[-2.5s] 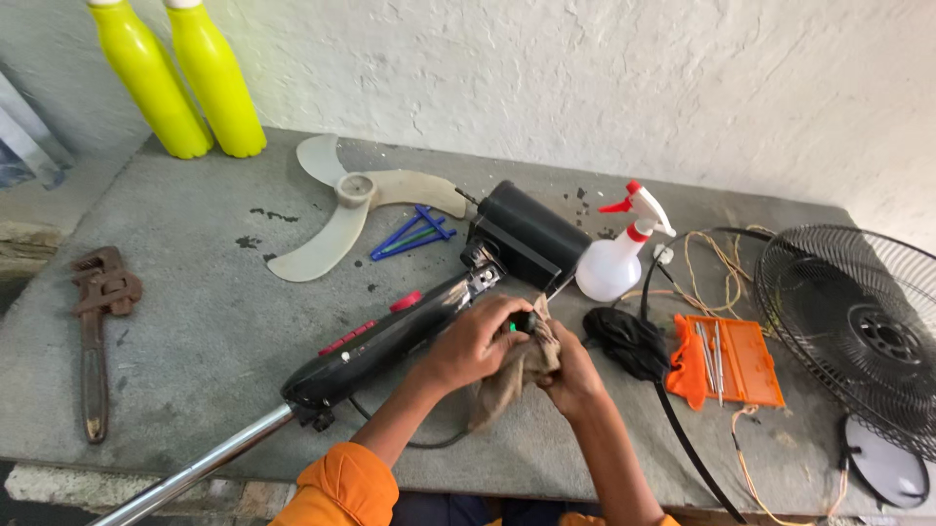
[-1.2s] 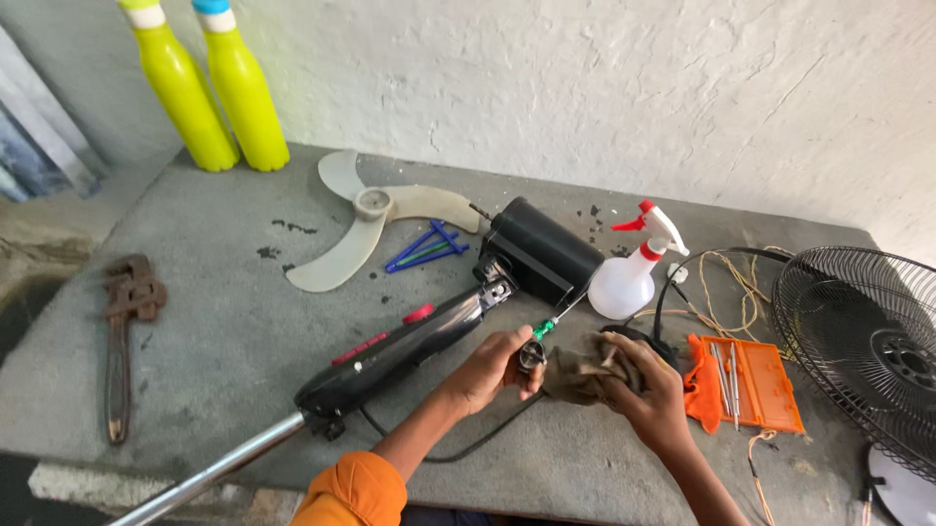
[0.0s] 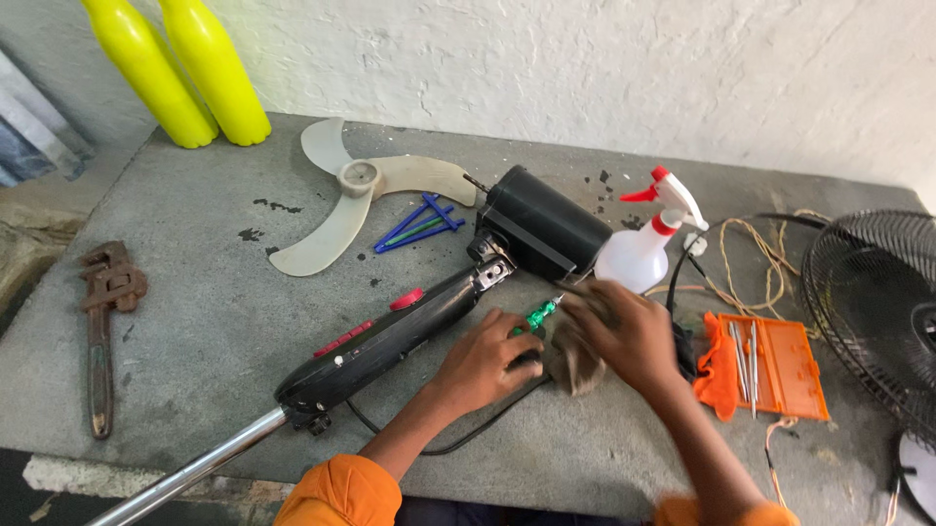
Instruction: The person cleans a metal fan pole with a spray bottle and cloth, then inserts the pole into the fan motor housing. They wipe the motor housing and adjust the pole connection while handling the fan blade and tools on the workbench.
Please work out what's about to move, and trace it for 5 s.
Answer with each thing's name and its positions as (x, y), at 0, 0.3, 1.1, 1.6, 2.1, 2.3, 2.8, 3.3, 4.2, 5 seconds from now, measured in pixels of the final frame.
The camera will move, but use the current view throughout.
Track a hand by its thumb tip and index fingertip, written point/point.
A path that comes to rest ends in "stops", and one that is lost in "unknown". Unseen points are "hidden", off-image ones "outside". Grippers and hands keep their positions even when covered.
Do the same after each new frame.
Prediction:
brown cleaning rag: (576, 354) (502, 286) (500, 299) (494, 282) (511, 279) (504, 306) (514, 298) (498, 300) (515, 284) (534, 290)
small black knob: (526, 355) hidden hidden (522, 378) stops
left hand: (536, 362)/(531, 337) (467, 320)/(427, 282) (461, 329)/(432, 289) (442, 341)/(429, 280) (446, 336)/(431, 287) (444, 339)/(430, 291) (457, 337)/(435, 289) (483, 319)/(467, 285) (486, 311)/(464, 282) (488, 309)/(467, 285)
right hand: (572, 310)/(581, 286) (487, 280)/(485, 254) (502, 267)/(499, 259) (490, 237)/(482, 228) (515, 275)/(509, 269) (495, 263)/(479, 252) (483, 239)/(485, 225) (490, 257)/(492, 253) (491, 214)/(502, 211) (509, 235)/(509, 227)

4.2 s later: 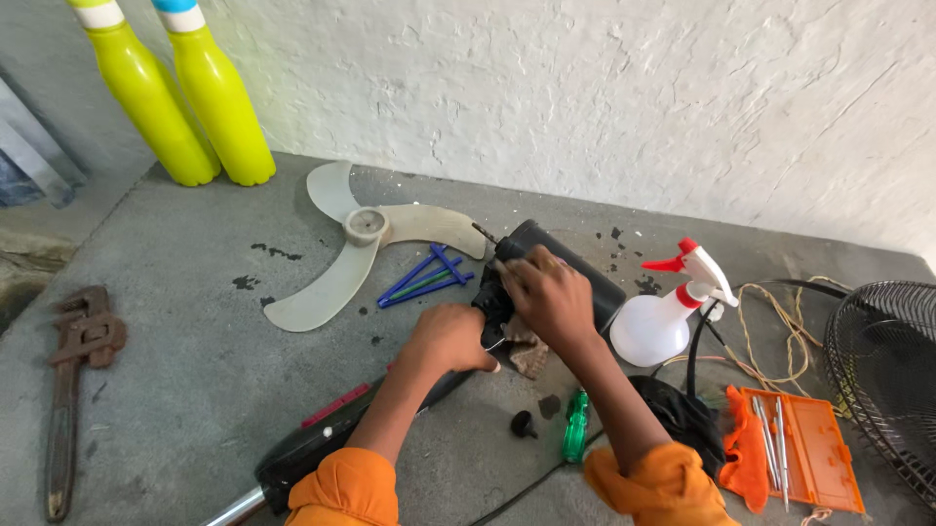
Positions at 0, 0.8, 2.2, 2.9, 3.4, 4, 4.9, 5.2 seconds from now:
brown cleaning rag: (525, 348) (545, 356) (517, 292) (526, 279) (499, 284) (681, 347) (726, 417) (726, 417)
small black knob: (522, 425) (522, 425) (522, 425) (522, 425) (522, 425) (522, 425) (537, 436) (536, 344)
left hand: (492, 372)/(469, 340) (495, 370)/(473, 343) (493, 366)/(465, 344) (488, 365)/(463, 330) (482, 352)/(468, 326) (496, 339)/(465, 324) (486, 305)/(471, 316) (485, 308)/(470, 316)
right hand: (503, 274)/(513, 271) (520, 296)/(520, 288) (530, 209)/(538, 219) (538, 204)/(545, 205) (496, 296)/(484, 278) (714, 353)/(712, 329) (537, 442)/(536, 419) (532, 362)/(530, 318)

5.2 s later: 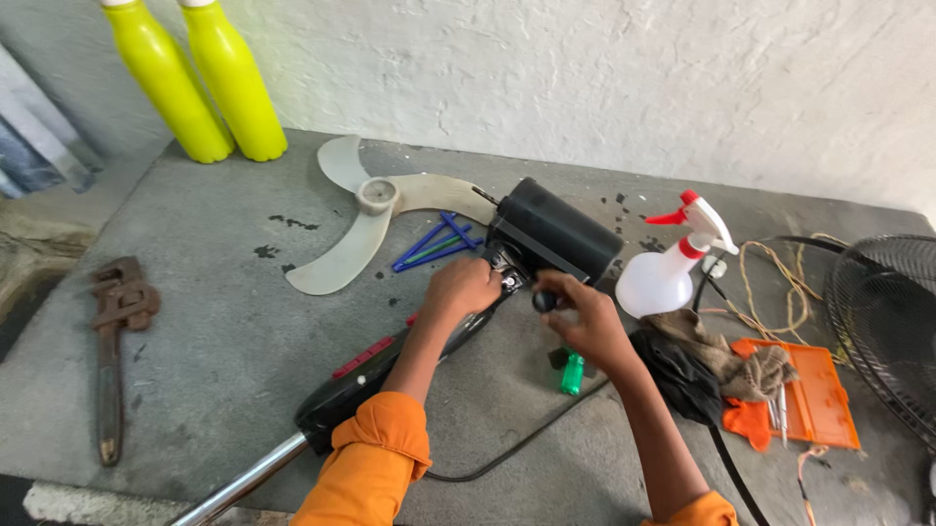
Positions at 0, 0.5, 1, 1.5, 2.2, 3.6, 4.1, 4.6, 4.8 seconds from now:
small black knob: (546, 300) (508, 287) (507, 286) (503, 282) (509, 287) (510, 282) (513, 284) stops
left hand: (495, 276)/(481, 286) (489, 262)/(479, 276) stops
right hand: (542, 322)/(538, 281) (515, 302)/(501, 271) (511, 284)/(520, 267) (508, 276)/(533, 291) (501, 298)/(519, 274) (504, 297)/(522, 289) (512, 303)/(532, 293) (510, 305)/(520, 268) (505, 301)/(499, 272)

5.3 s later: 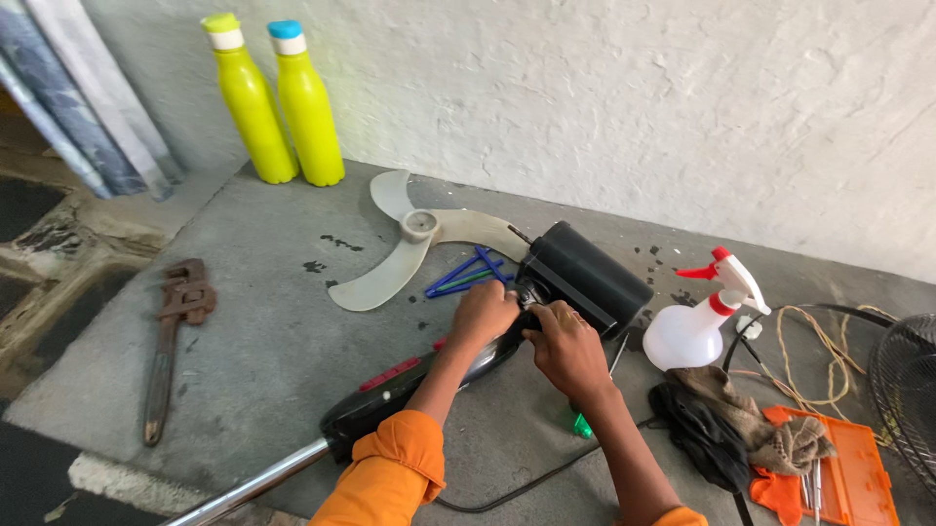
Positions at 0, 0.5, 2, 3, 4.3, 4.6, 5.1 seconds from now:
black fan body with motor and metal pole: (434, 368) (432, 367) (433, 366) (432, 368) (437, 321) (448, 317) (441, 326)
left hand: (514, 291)/(498, 300) (526, 294)/(499, 313) (520, 290)/(503, 292) (523, 282)/(501, 297) (574, 263)/(537, 239) (587, 264)/(550, 207) (569, 290)/(538, 206)

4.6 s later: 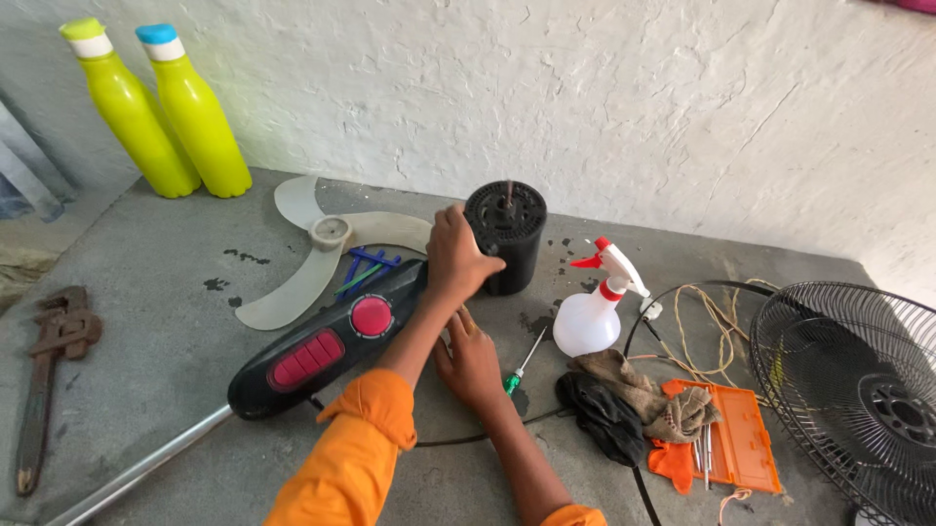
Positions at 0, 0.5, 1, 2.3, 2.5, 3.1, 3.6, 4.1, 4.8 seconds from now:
black cloth: (601, 416) (601, 416) (601, 416) (759, 378) (501, 269) (415, 294) (410, 298) (416, 366) (419, 317)
left hand: (500, 263)/(461, 210) (482, 289)/(445, 210) (371, 374)/(332, 296) (322, 378)/(308, 325) (325, 386)/(304, 326) (321, 376)/(303, 323) stops
right hand: (435, 343)/(441, 311) (438, 331)/(450, 302) (445, 331)/(448, 311) (753, 384)/(764, 374) (508, 296)/(524, 261) (419, 303)/(400, 282) (401, 291)/(390, 279) (426, 370)/(411, 353) (417, 315)/(410, 294)

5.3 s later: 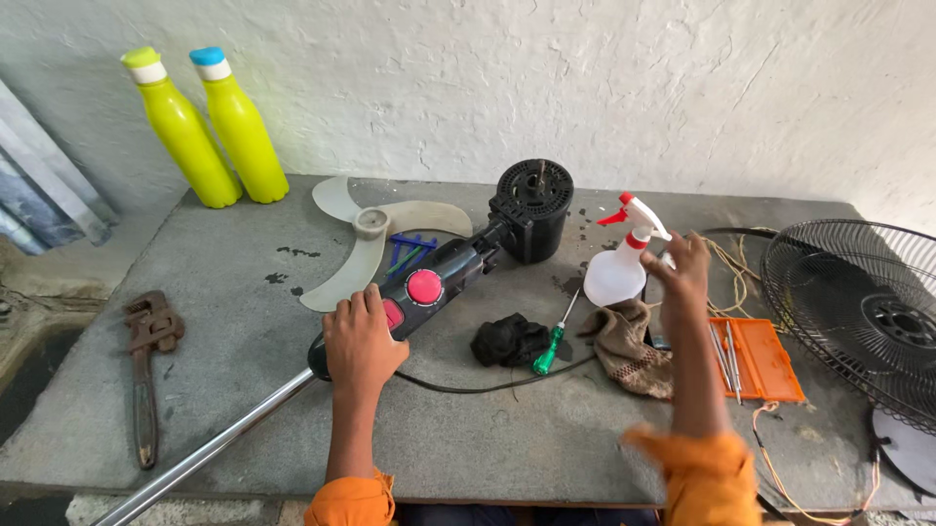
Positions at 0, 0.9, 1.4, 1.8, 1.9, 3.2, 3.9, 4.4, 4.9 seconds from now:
white spray bottle with red trigger: (619, 270) (700, 370) (674, 376) (668, 383) (674, 395) (669, 409) (660, 422) (621, 413) (612, 415)
right hand: (643, 258)/(690, 229) (624, 349)/(609, 335) (598, 360)/(597, 343) (587, 361)/(595, 346) (583, 357)/(602, 350) (589, 367)/(588, 354) (597, 361)/(588, 339) (628, 384)/(623, 356) (614, 381)/(607, 358)

